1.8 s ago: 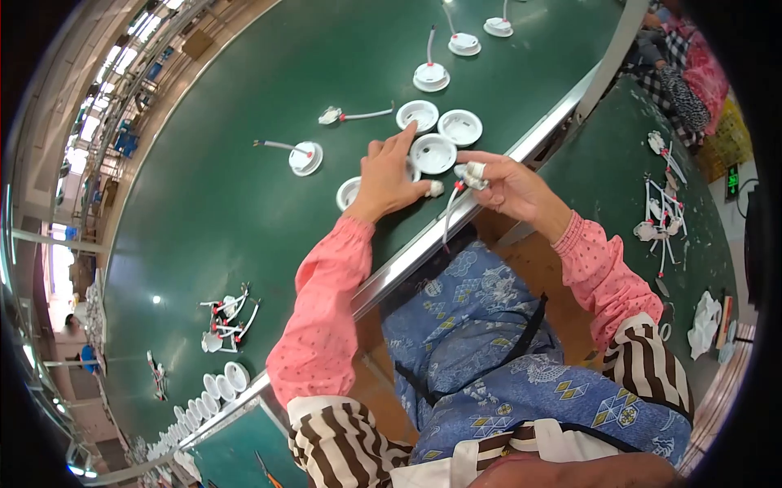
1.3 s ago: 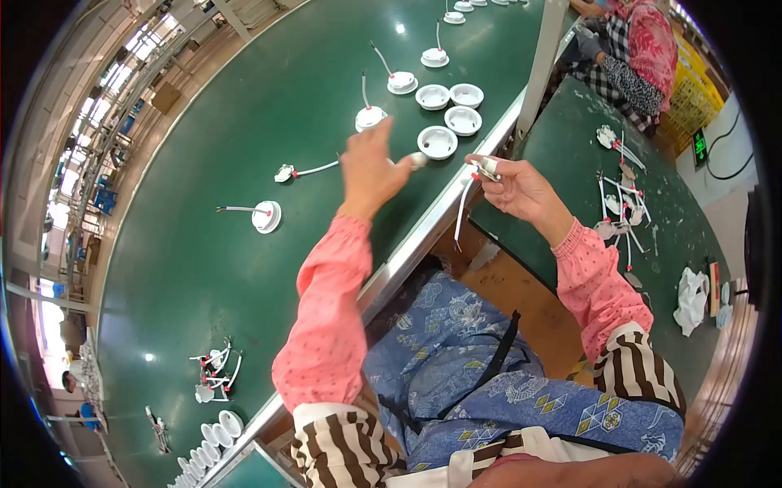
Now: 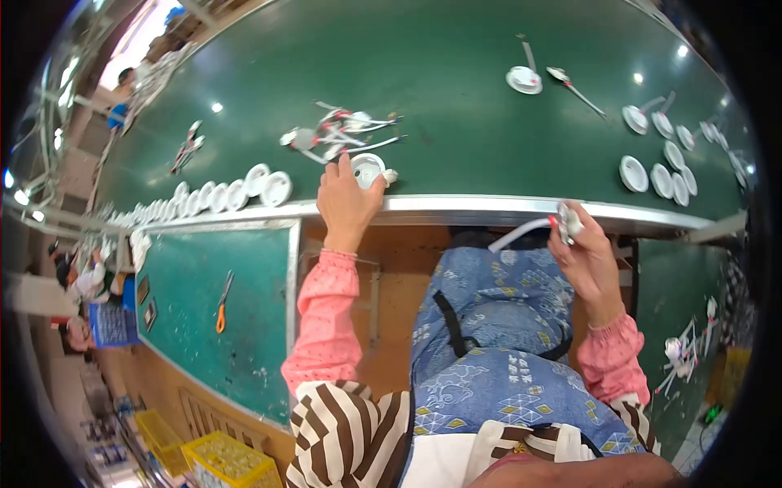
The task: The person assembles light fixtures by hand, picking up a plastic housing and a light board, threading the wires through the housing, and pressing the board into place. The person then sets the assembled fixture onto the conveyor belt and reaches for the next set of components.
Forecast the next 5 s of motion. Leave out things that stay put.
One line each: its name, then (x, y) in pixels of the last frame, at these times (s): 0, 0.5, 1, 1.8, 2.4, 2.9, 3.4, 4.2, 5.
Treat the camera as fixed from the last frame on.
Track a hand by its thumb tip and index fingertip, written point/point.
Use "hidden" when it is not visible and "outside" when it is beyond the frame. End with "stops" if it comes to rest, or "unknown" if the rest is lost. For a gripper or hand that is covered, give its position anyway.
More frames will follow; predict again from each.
white round plastic housing: (367, 170) (516, 171) (514, 172) (538, 196) (561, 228) (579, 250) (575, 264) (572, 288) (559, 261)
light board with white cable: (565, 223) (595, 200) (571, 199) (556, 214) (565, 236) (577, 258) (569, 270) (575, 289) (550, 274)
left hand: (381, 178)/(345, 155) (485, 203)/(484, 150) (512, 200)/(505, 152) (528, 228)/(538, 168) (545, 262)/(571, 195) (548, 262)/(558, 210) (537, 268)/(545, 258) (537, 286)/(545, 282) (534, 279)/(544, 280)
right hand: (573, 224)/(557, 204) (606, 195)/(600, 182) (577, 191)/(572, 187) (568, 220)/(568, 203) (568, 246)/(576, 231) (575, 273)/(585, 261) (583, 284)/(596, 256) (560, 308)/(570, 275) (555, 260)/(549, 243)

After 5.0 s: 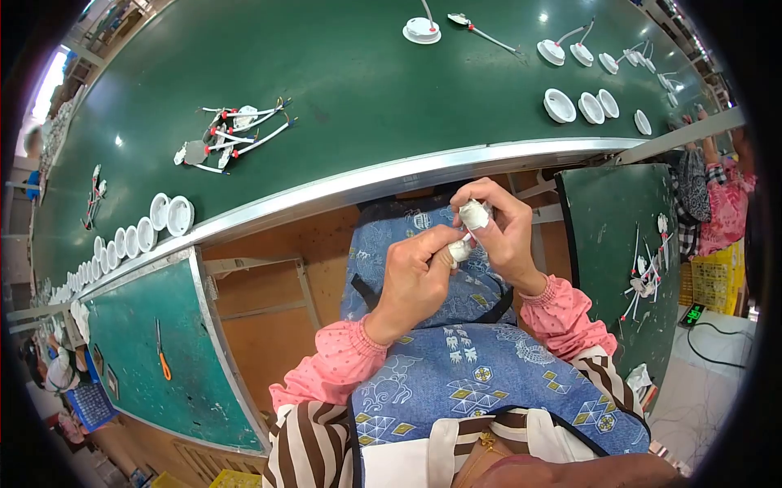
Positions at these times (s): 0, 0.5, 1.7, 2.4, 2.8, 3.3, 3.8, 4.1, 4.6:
white round plastic housing: (474, 220) (462, 221) (443, 225) (479, 213) (486, 221) (486, 209) (470, 219) (473, 226) (470, 213)
light board with white cable: (468, 235) (457, 238) hidden (486, 208) (489, 221) (486, 211) (470, 219) (473, 225) (469, 212)
left hand: (452, 245)/(463, 243) (441, 252)/(453, 241) (436, 253)/(441, 252) (450, 238)/(463, 223) (484, 238)/(471, 203) (487, 230)/(468, 185) (463, 224)/(457, 198) (466, 225)/(462, 203) (465, 224)/(455, 193)
right hand: (469, 220)/(459, 203) (457, 215)/(447, 209) (439, 232)/(437, 226) (483, 240)/(459, 192) (483, 237)/(478, 188) (503, 215)/(506, 206) (489, 214)/(499, 201) (486, 219)/(485, 206) (479, 208)/(480, 201)

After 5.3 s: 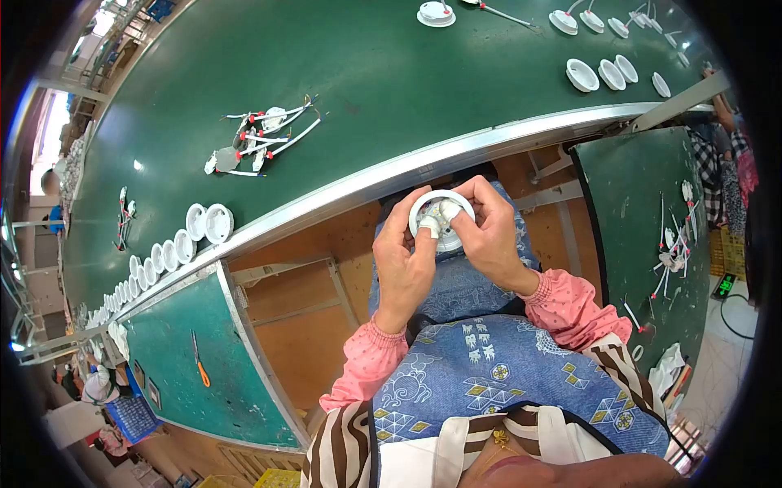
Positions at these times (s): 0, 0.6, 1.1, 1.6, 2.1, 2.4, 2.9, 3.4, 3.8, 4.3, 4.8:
white round plastic housing: (441, 221) (435, 223) (466, 220) (447, 248) (445, 250) (446, 240) (443, 241) (459, 214) (453, 215) (401, 59) (402, 54)
light board with white cable: (440, 218) (434, 221) (450, 223) (435, 238) (434, 244) (437, 237) (434, 240) (454, 197) (444, 201) (395, 45) (404, 38)
left hand: (429, 226)/(429, 192) (420, 221)/(421, 192) (443, 236)/(446, 222) (413, 237)/(428, 229) (419, 255)/(426, 246) (413, 261)/(428, 263) (417, 261)/(422, 262) (339, 250)/(350, 259) (435, 205)/(446, 190) (387, 40)/(388, 34) (298, 189)/(305, 168)
right hand: (450, 209)/(450, 202) (445, 214)/(442, 204) (475, 198)/(450, 191) (442, 220)/(433, 232) (437, 224)/(427, 235) (441, 211)/(426, 226) (432, 219)/(423, 229) (457, 165)/(434, 197) (456, 164)/(427, 197) (499, 145)/(477, 154) (456, 96)/(442, 96)

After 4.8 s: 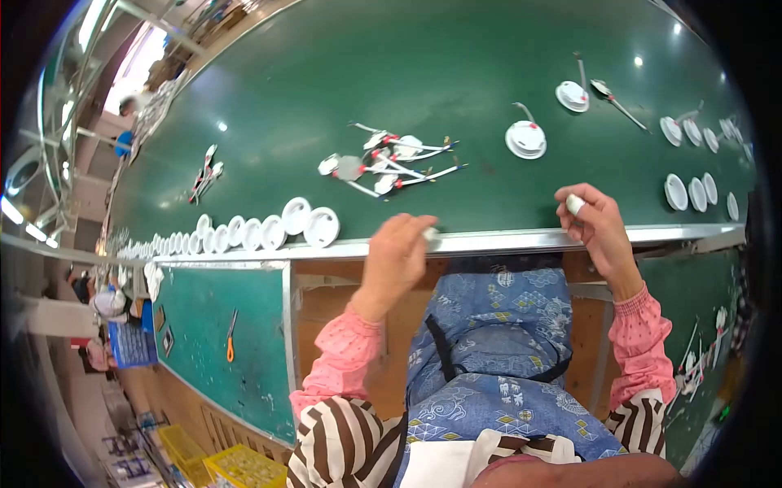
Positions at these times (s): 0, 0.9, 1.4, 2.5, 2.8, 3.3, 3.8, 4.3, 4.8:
white round plastic housing: (321, 227) (321, 227) (321, 227) (321, 227) (321, 227) (321, 227) (334, 236) (471, 219) (515, 212)
light board with white cable: (348, 167) (356, 147) (455, 272) (513, 318) (541, 304) (554, 303) (594, 283) (618, 280) (617, 283)
left hand: (416, 234)/(430, 219) (350, 145)/(342, 142) (465, 286)/(470, 286) (480, 312)/(497, 310) (477, 314)/(487, 304) (462, 331)/(477, 327) (324, 251)/(327, 208) (466, 233)/(446, 201) (507, 234)/(503, 182)
right hand: (569, 201)/(558, 196) (528, 281)/(518, 276) (479, 287)/(457, 261) (518, 312)/(511, 309) (548, 300)/(540, 295) (558, 306)/(547, 297) (598, 284)/(585, 271) (623, 281)/(615, 272) (625, 276)/(622, 268)

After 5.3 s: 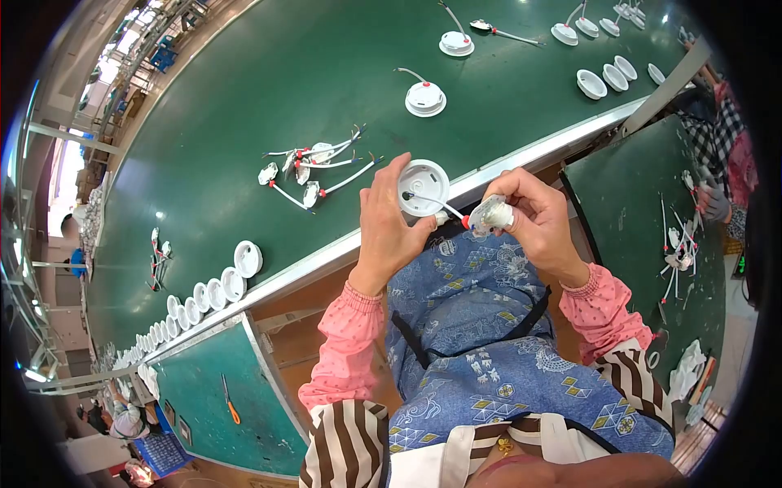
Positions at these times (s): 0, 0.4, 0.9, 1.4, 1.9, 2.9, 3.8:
white round plastic housing: (422, 188) (424, 191) (447, 208) (458, 229) (458, 232) (464, 279) (455, 275)
light board with white cable: (489, 216) (483, 240) (479, 207) (458, 233) (462, 237) (470, 279) hidden
left hand: (428, 218)/(406, 159) (439, 219)/(409, 161) (456, 241)/(438, 175) (462, 254)/(450, 191) (459, 270)/(441, 191) (441, 302)/(447, 297) (445, 300)/(454, 294)
right hand: (490, 210)/(486, 203) (490, 237)/(481, 229) (494, 211)/(492, 197) (475, 236)/(472, 224) (476, 240)/(472, 230) (468, 308)/(438, 259) (438, 284)/(432, 269)

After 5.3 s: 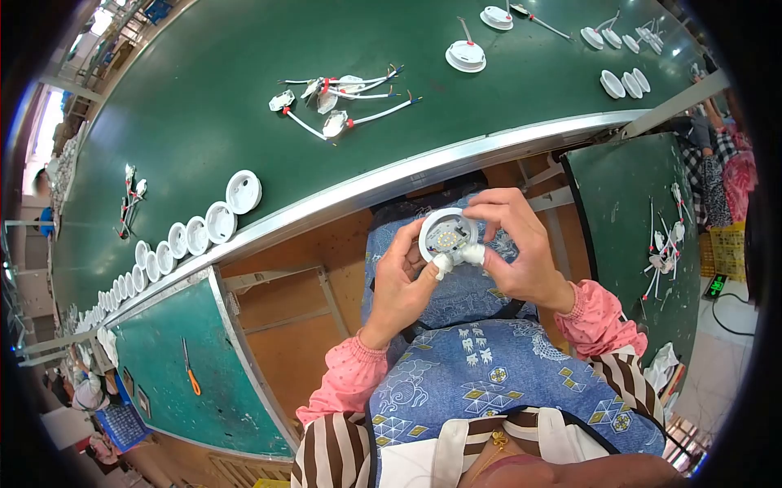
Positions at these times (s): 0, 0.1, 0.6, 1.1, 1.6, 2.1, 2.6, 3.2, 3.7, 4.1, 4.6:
white round plastic housing: (448, 237) (454, 238) (445, 240) (441, 229) (442, 239) (440, 241) (443, 227) (444, 233) (491, 223) (476, 240) (470, 239)
light board with white cable: (448, 235) (455, 237) (444, 239) (441, 230) (441, 236) (439, 238) (442, 224) (443, 229) (474, 220) (467, 230) (461, 233)
left hand: (444, 260)/(430, 218) (447, 257)/(436, 219) (435, 243)/(435, 222) (435, 238)/(423, 212) (430, 238)/(434, 217) (426, 237)/(432, 214) (432, 235)/(428, 205) (432, 233)/(430, 206) (456, 242)/(460, 224) (439, 241)/(448, 230) (432, 254)/(438, 248)
right hand: (476, 253)/(468, 209) (475, 235)/(469, 205) (462, 231)/(455, 212) (452, 227)/(448, 207) (451, 228)/(451, 220) (450, 231)/(447, 219) (450, 219)/(450, 210) (446, 222)/(441, 215) (497, 207)/(469, 189) (482, 212)/(458, 222) (468, 209)/(447, 224)

